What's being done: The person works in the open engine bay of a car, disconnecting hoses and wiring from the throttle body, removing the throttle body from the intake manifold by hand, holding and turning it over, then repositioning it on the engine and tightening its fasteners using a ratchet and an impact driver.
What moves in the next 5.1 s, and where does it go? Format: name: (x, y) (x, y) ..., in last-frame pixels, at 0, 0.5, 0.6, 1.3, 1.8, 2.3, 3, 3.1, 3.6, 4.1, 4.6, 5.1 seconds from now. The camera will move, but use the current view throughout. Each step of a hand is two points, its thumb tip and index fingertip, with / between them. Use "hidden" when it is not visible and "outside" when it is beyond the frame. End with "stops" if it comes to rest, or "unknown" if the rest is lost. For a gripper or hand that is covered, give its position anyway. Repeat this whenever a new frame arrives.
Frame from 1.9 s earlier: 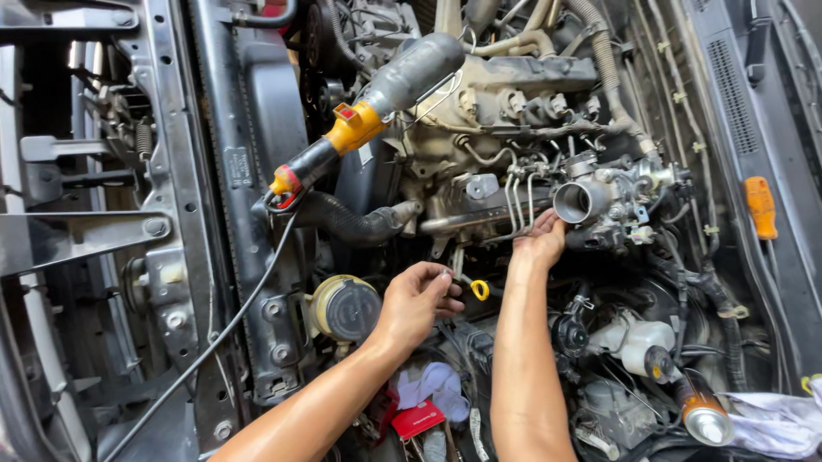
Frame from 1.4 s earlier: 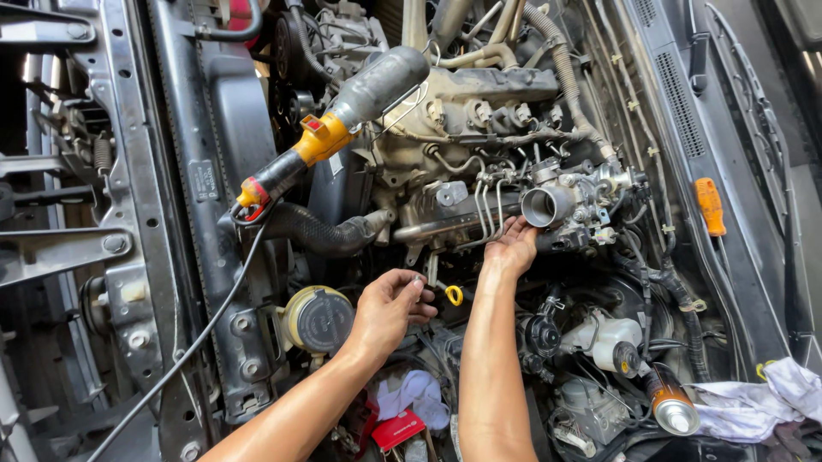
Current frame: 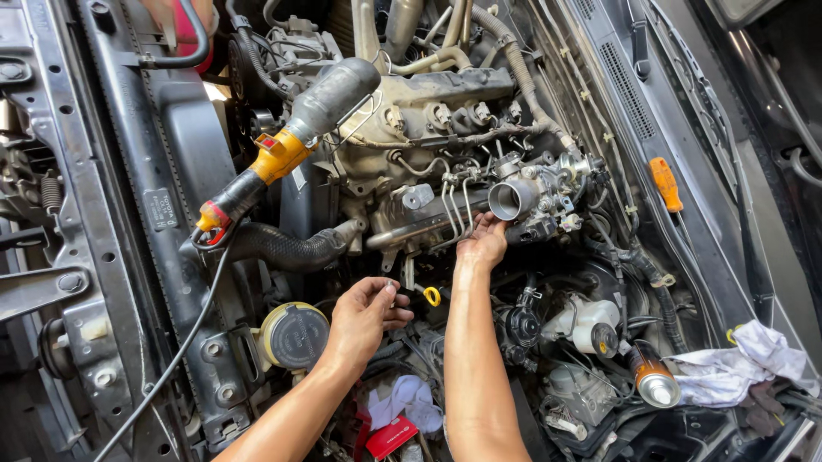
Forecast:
small metal socket: (392, 285) (393, 285) (394, 284) (451, 296) (494, 215) hidden hidden hidden hidden hidden hidden hidden
left hand: (390, 286)/(397, 287) (391, 286)/(400, 287) (392, 287)/(401, 287) (441, 286)/(451, 290) (443, 271)/(450, 290) (448, 362)/(448, 339) (429, 359)/(432, 327) (432, 369)/(435, 337) (422, 393)/(429, 355) (402, 406)/(414, 362) (399, 395)/(404, 356) (377, 398)/(388, 355)
right hand: (512, 215)/(500, 208) (514, 213)/(501, 211) (512, 215)/(502, 210) (454, 304)/(447, 289) (504, 217)/(505, 210) (529, 167)/(533, 152) (531, 164)/(541, 148) (532, 165)/(539, 151) (507, 175)/(511, 170) (514, 197)/(520, 193) (520, 214)/(526, 210) (551, 256)/(557, 254)

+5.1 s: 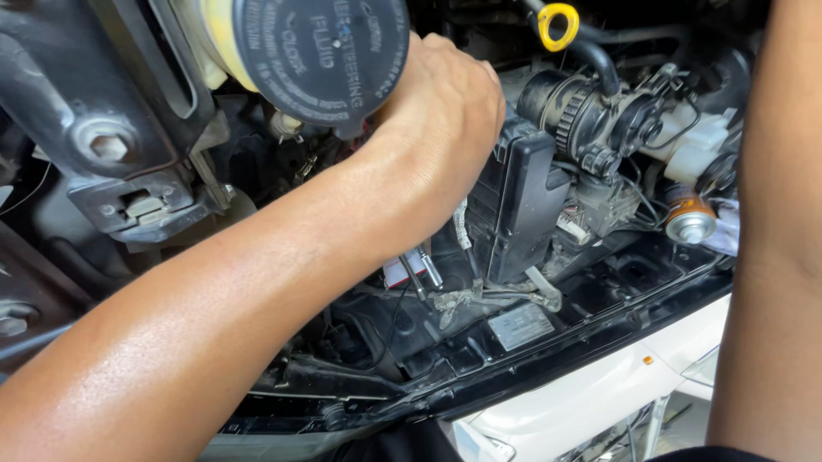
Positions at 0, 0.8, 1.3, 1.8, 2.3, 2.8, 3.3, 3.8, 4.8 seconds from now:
chrome socket extension bar: (430, 269) (430, 269) (430, 269) (430, 269) (430, 269) (430, 269) (430, 269) (430, 269) (397, 279)
crumpled silver tube: hidden (408, 247) (408, 247) (408, 228) (401, 255) (396, 280) (394, 312) (400, 316) hidden
left hand: (413, 170)/(442, 103) (422, 152)/(446, 94) (419, 100)/(430, 89) (402, 117)/(396, 81) (404, 126)/(389, 89) (396, 120)/(382, 87) (388, 124)/(378, 79) (376, 121)/(367, 71) (372, 94)/(378, 79)
right hand: (726, 9)/(736, 8) (713, 60)/(718, 63) (478, 239)/(482, 228) (393, 253)/(397, 213) (383, 278)/(392, 246) (384, 318)/(390, 306) (384, 358)/(389, 343) (385, 362)/(394, 344) (373, 215)/(362, 217)

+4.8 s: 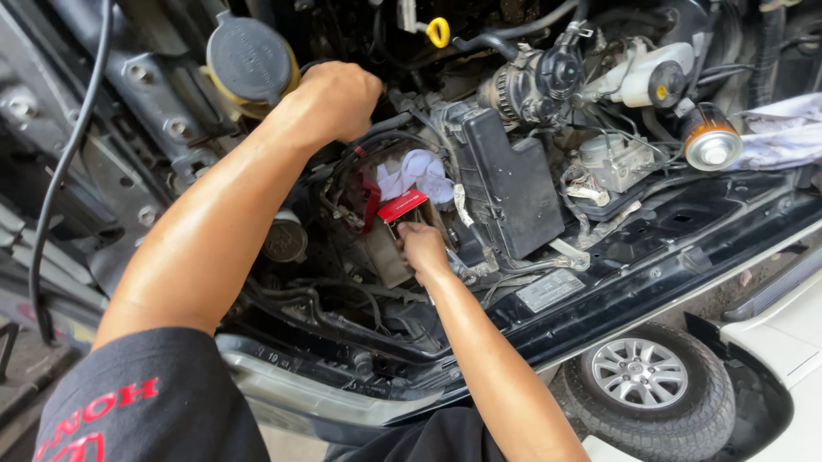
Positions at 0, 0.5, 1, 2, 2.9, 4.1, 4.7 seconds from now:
chrome socket extension bar: (432, 271) (425, 281) (426, 280) hidden (493, 243) (568, 277) (478, 182)
small ratchet wrench: hidden hidden hidden (450, 137) (460, 217) (486, 253) (456, 167)
left hand: (353, 117)/(357, 108) (368, 120)/(363, 107) (378, 123)/(365, 106) (458, 151)/(430, 152) (460, 245)/(459, 223) (486, 270)/(448, 239) (471, 128)/(461, 159)
right hand: (396, 218)/(391, 224) (394, 217)/(392, 223) (399, 223)/(396, 221) (421, 293)/(427, 274) (499, 274)/(500, 267) (670, 270)/(585, 301) (447, 193)/(459, 181)

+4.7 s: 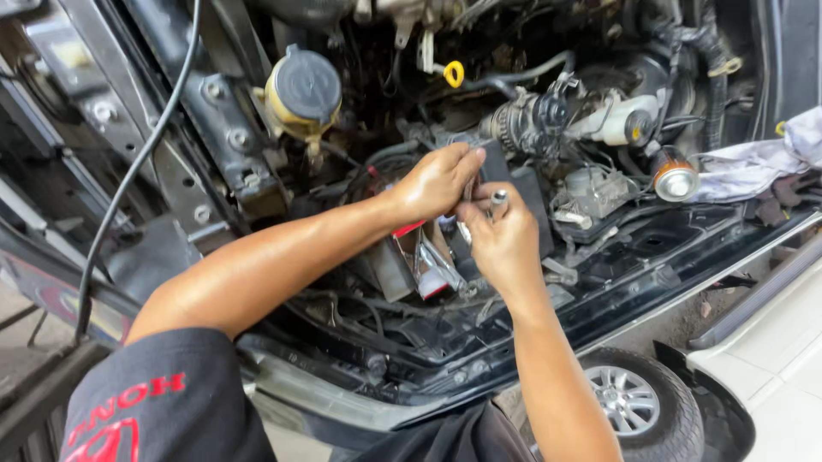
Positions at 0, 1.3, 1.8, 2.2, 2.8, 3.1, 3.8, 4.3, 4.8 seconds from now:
chrome socket extension bar: (485, 201) (524, 178) (512, 173) (523, 185) (477, 204) (469, 202) (489, 332) (430, 79) outside
small ratchet wrench: (469, 187) (455, 149) (451, 160) (467, 187) hidden hidden hidden hidden hidden
left hand: (484, 154)/(473, 181) (448, 166)/(450, 159) (442, 185)/(446, 171) (451, 208)/(460, 199) (430, 158)/(429, 147) (445, 141)/(436, 137) (460, 152)/(473, 122) (341, 1)/outside outside
right hand: (463, 207)/(473, 198) (646, 195)/(557, 209) (572, 196)/(530, 197) (574, 196)/(540, 204) (463, 248)/(460, 189) (467, 223)/(471, 196) (480, 350)/(455, 341) (424, 67)/(401, 58) outside

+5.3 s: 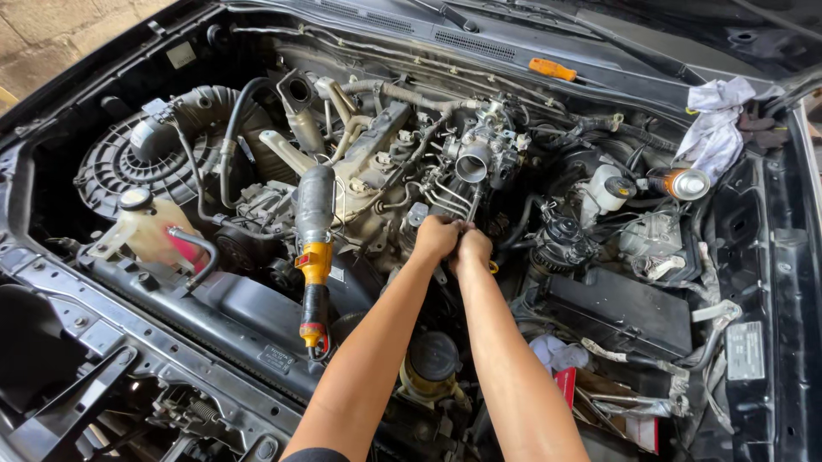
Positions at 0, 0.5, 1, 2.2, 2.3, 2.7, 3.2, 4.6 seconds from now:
small ratchet wrench: (450, 223) (454, 226) (458, 229) hidden hidden hidden hidden (466, 232)
left hand: (467, 214)/(464, 217) (465, 215)/(453, 226) (464, 231)/(458, 245) (445, 239)/(434, 247) (440, 231)/(443, 239) (445, 247)/(433, 243) (451, 240)/(454, 260) (468, 224)/(464, 235)
right hand: (466, 214)/(460, 212) (468, 210)/(457, 206) (463, 210)/(453, 212) (456, 205)/(448, 218) (454, 215)/(447, 221) (451, 214)/(449, 224) (452, 225)/(449, 231) (472, 213)/(464, 216)

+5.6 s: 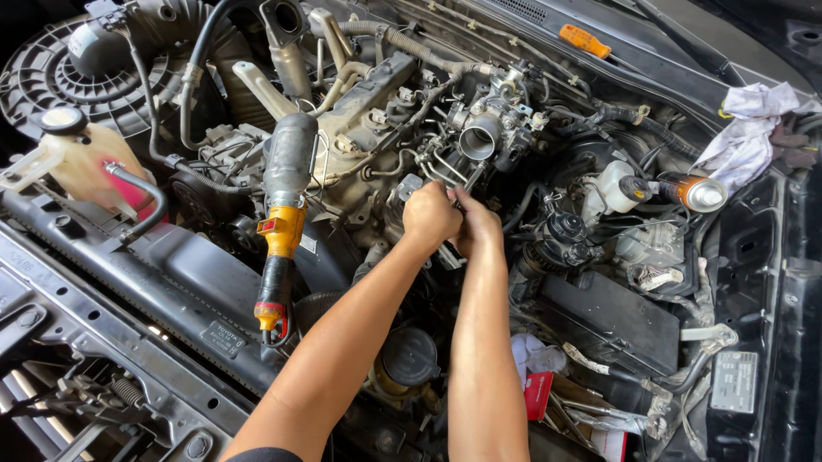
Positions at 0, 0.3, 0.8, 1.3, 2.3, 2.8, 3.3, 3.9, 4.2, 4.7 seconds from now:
small ratchet wrench: (451, 196) (456, 212) hidden hidden (454, 214) (458, 211) (463, 207) hidden hidden hidden
left hand: (449, 205)/(443, 201) (457, 198)/(460, 223) (454, 211)/(440, 208) (453, 214)/(445, 205) (457, 203)/(459, 214) (456, 207)/(445, 195) (466, 208)/(454, 210) (463, 207)/(468, 220) (469, 205)/(460, 203) (310, 260)/(298, 239)
right hand: (459, 182)/(449, 188) (463, 189)/(455, 189) (459, 191)/(454, 197) (454, 190)/(451, 203) (466, 195)/(461, 200) (461, 189)/(456, 198) (470, 194)/(465, 203) (473, 197)/(470, 195) (472, 169)/(465, 178) (485, 173)/(472, 177)

